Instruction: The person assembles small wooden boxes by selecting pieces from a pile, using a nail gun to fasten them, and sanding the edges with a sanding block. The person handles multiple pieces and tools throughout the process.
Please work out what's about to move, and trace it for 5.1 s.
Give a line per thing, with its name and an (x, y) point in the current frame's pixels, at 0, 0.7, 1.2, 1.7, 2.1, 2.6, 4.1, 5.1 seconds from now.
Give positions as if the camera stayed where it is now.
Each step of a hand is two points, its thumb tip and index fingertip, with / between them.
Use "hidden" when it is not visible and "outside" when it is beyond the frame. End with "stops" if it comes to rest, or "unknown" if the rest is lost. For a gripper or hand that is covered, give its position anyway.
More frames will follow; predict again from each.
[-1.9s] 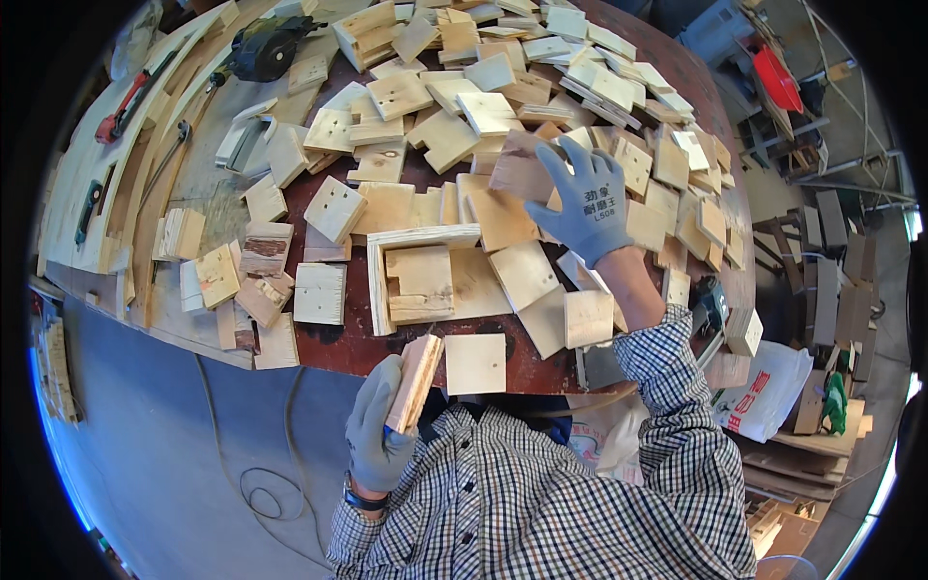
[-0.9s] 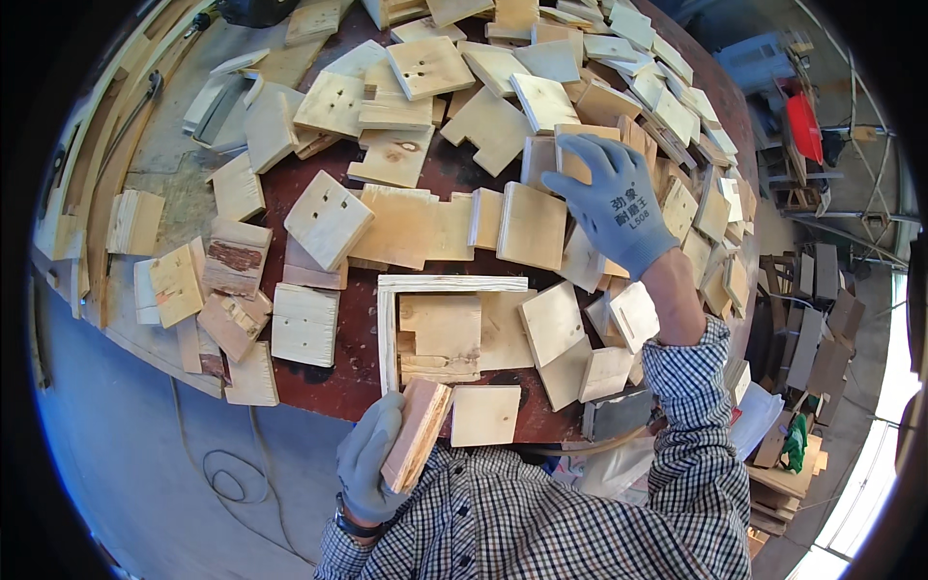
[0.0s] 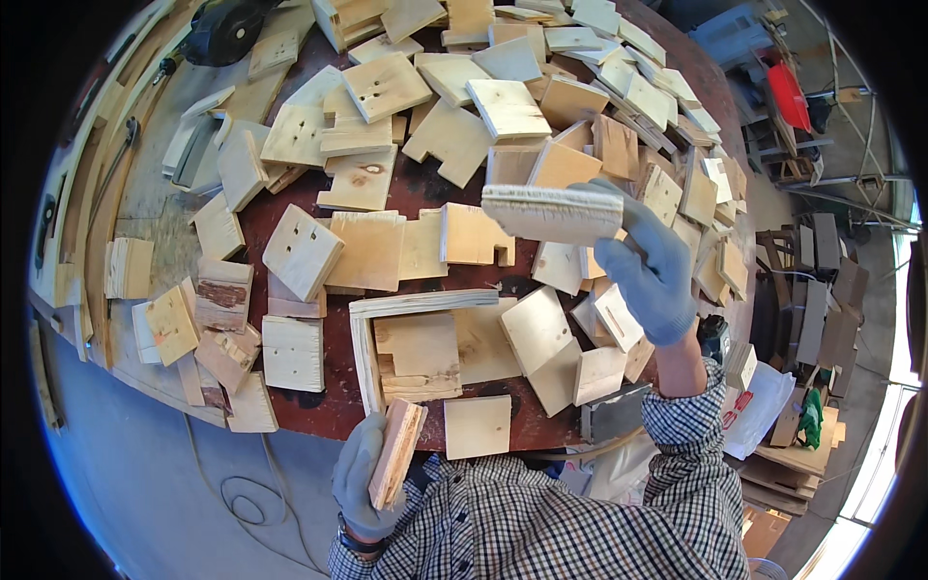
reddish-tan wood block with rough edge: (397, 452) (399, 447) (402, 441) (407, 435) (398, 430) (404, 428) (343, 426) (326, 376)
pale square plywood piece: (552, 215) (581, 326) (575, 350) (567, 296) (503, 205) stops
brown grained wood square: (615, 146) (615, 146) (615, 146) (615, 146) (615, 146) (602, 129) (542, 425) (423, 356)
left hand: (404, 470)/(370, 435) (385, 525)/(385, 428) (388, 516)/(382, 433) (388, 501)/(390, 424) (381, 490)/(380, 416) (392, 490)/(385, 416) (372, 489)/(323, 432) (338, 434)/(320, 390)
right hand: (597, 246)/(587, 200) (604, 372)/(559, 349) (607, 382)/(560, 362) (581, 318)/(593, 279) (555, 167)/(559, 137) (617, 166)/(619, 124) (560, 433)/(569, 405) (472, 374)/(499, 337)

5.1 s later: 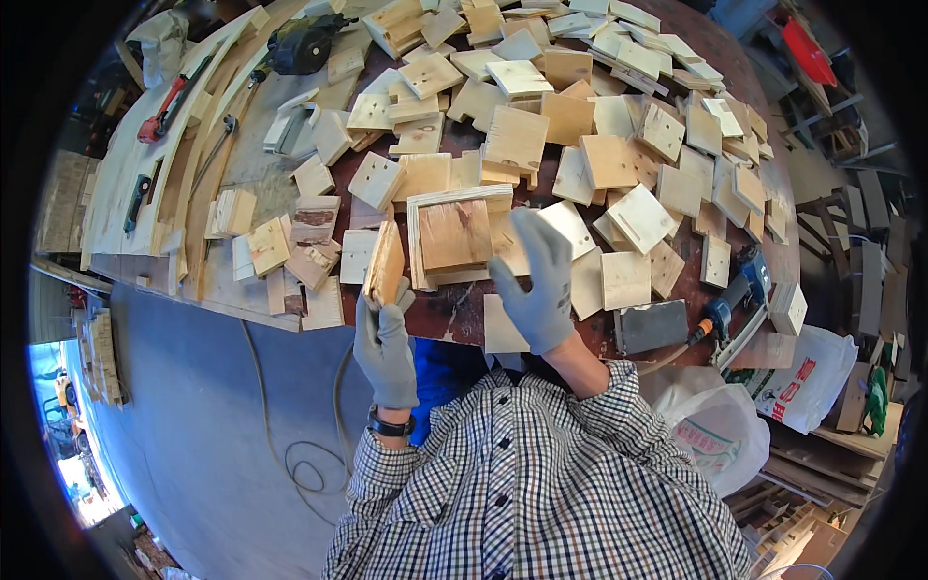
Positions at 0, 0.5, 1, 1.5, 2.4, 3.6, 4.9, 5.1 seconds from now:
reddish-tan wood block with rough edge: (384, 264) (510, 297) (592, 121) (600, 126) stops
left hand: (386, 304)/(380, 282) (509, 345)/(495, 296) (445, 272)/(444, 209) (443, 271)/(437, 206) (457, 269)/(422, 204) (470, 263)/(477, 203) (450, 257)/(463, 205) (455, 261)/(460, 205)
right hand: (498, 262)/(510, 220) (540, 304)/(529, 266) (613, 118)/(628, 99) (478, 252)/(492, 238) (479, 271)/(506, 223) (652, 315)/(696, 294) (776, 306)/(794, 316) (779, 292)/(798, 306)

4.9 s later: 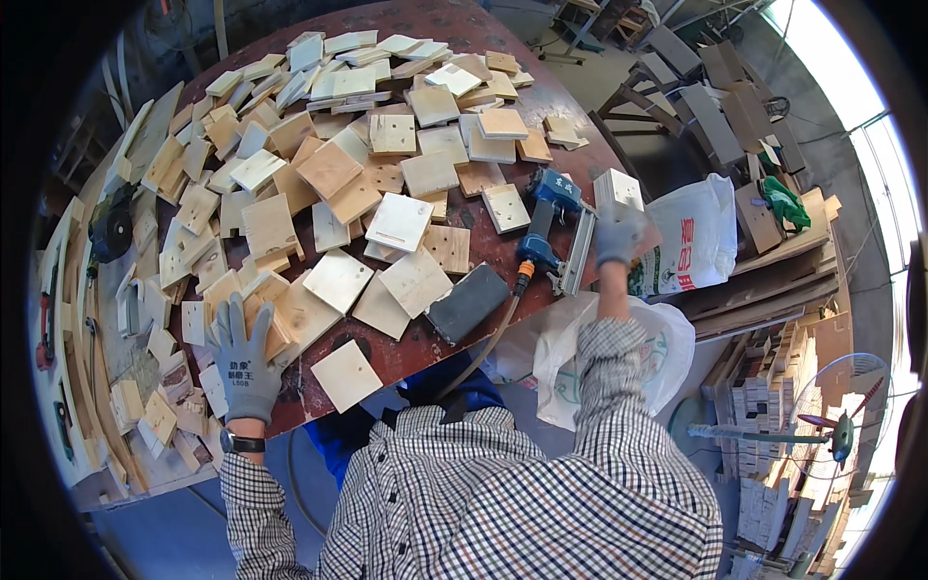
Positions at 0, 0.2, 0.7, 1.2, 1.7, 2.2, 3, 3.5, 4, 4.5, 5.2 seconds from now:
thick pale block of stacked plywood: (618, 194) (619, 191) (530, 188) (319, 315) (295, 319) (297, 313) (300, 309) (297, 308) (290, 300) (289, 305) (285, 312)
cream square plywood piece: (338, 280) (338, 280) (338, 280) (334, 260) (344, 254) stops
left hand: (279, 352)/(261, 306) (283, 354)/(256, 309) (280, 363)/(246, 305) (277, 359)/(250, 304) (286, 360)/(262, 303) (289, 359)/(261, 304) (285, 360)/(255, 306) (283, 358)/(254, 304) (281, 357)/(257, 300) (283, 356)/(250, 300) (282, 359)/(238, 297)
right hand: (601, 202)/(627, 198) (608, 188)/(638, 186) (545, 224)/(558, 166) (352, 337)/(323, 270) (335, 340)/(295, 278) (319, 360)/(279, 336) (314, 354)/(278, 334) (313, 349)/(277, 333) (324, 331)/(279, 335) (319, 329)/(280, 330) (315, 327)/(261, 287)

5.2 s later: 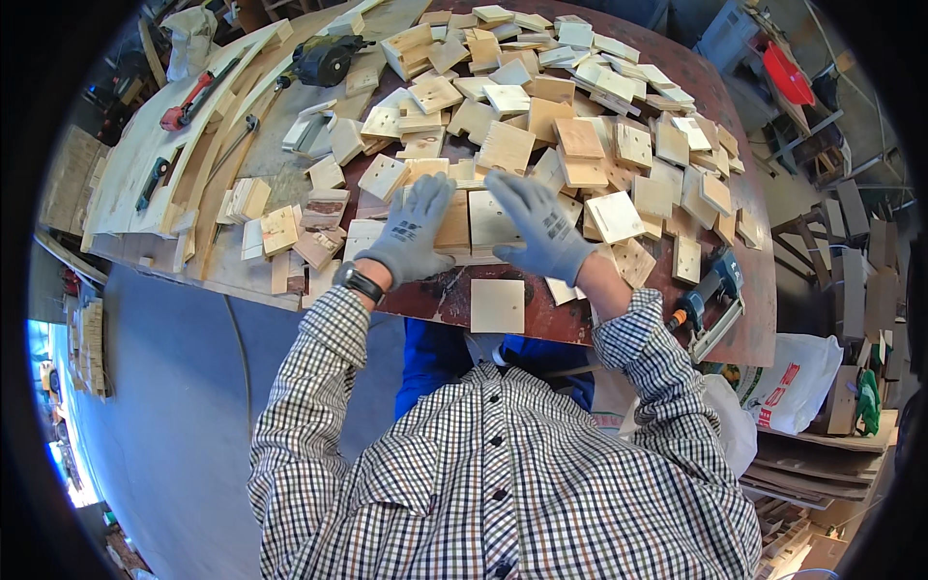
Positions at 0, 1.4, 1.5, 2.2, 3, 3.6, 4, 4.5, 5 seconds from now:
brown grained wood square: (450, 220) (450, 220) (450, 220) (421, 226) (422, 238) (422, 241) (439, 240) (305, 259) (349, 252)
notched light wood piece: hidden hidden hidden hidden hidden hidden (466, 234) (334, 245) (360, 241)
thick pale block of stacked plywood: (494, 220) (763, 329) (763, 328) stops
left hand: (445, 258)/(446, 183) (432, 267)/(419, 205) (431, 267)/(419, 205) (414, 268)/(402, 203) (418, 282)/(410, 212) (425, 282)/(396, 213) (428, 269)/(428, 211) (333, 278)/(307, 258) (358, 271)/(335, 238)
right hand: (500, 251)/(484, 188) (756, 326)/(779, 331) (771, 317)/(795, 318) (449, 265)/(446, 239) (459, 280)/(467, 242) (454, 292)/(463, 247) (466, 285)/(464, 242) (477, 276)/(471, 240) (571, 276)/(572, 246)

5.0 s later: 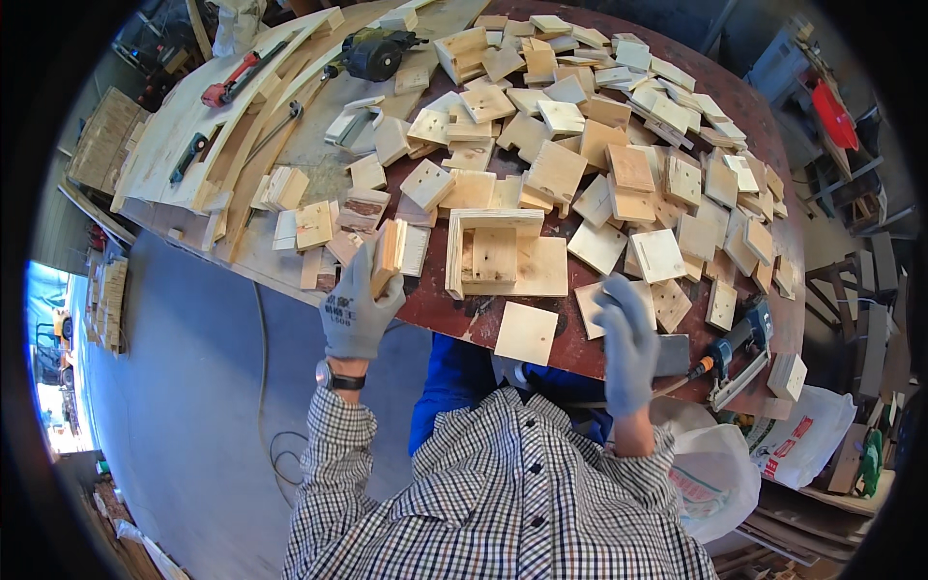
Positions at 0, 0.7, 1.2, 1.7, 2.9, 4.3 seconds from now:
brown grained wood square: (384, 258) (412, 290) (406, 261) stops
notched light wood piece: (397, 249) (411, 255) hidden hidden (404, 232) (404, 232)
blue pneumatic nail gun: (742, 342) (742, 342) (742, 342) (742, 342) (742, 342) (806, 330)
left hand: (392, 279)/(371, 243) (418, 318)/(413, 270) (399, 289)/(405, 234) (410, 288)/(404, 223) (486, 290)/(485, 256) (490, 288)/(490, 255)
right hand: (609, 312)/(613, 281) (693, 396)/(693, 381) (694, 406)/(697, 400) (720, 322)/(752, 339) (513, 262)/(516, 264) (790, 336)/(799, 318)

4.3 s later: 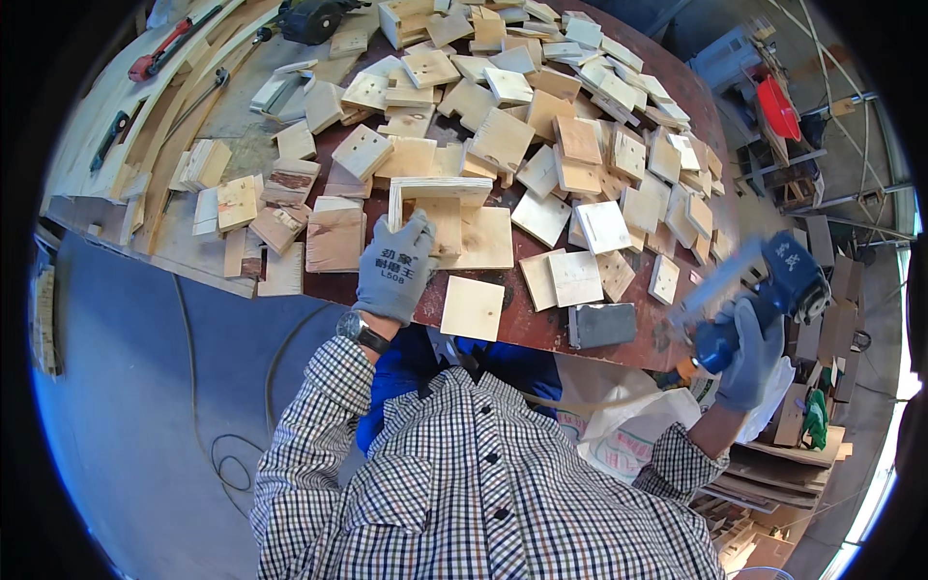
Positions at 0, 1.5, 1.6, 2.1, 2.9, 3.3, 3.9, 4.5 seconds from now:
blue pneumatic nail gun: (757, 300) (514, 205) (514, 204) (512, 207) (472, 224) (464, 223) (463, 226) (726, 315)
left hand: (427, 261)/(427, 226) (430, 262)/(430, 232) (431, 262)/(432, 231) (429, 264)/(430, 233) (431, 256)/(382, 193) (431, 254)/(382, 192) (436, 258)/(382, 197) (338, 276)/(346, 198)
right hand: (739, 305)/(746, 289) (507, 233)/(511, 228) (510, 229)/(512, 229) (504, 232)/(511, 233) (468, 255)/(474, 251) (463, 256)/(468, 245) (466, 258)/(474, 254) (712, 317)/(711, 310)

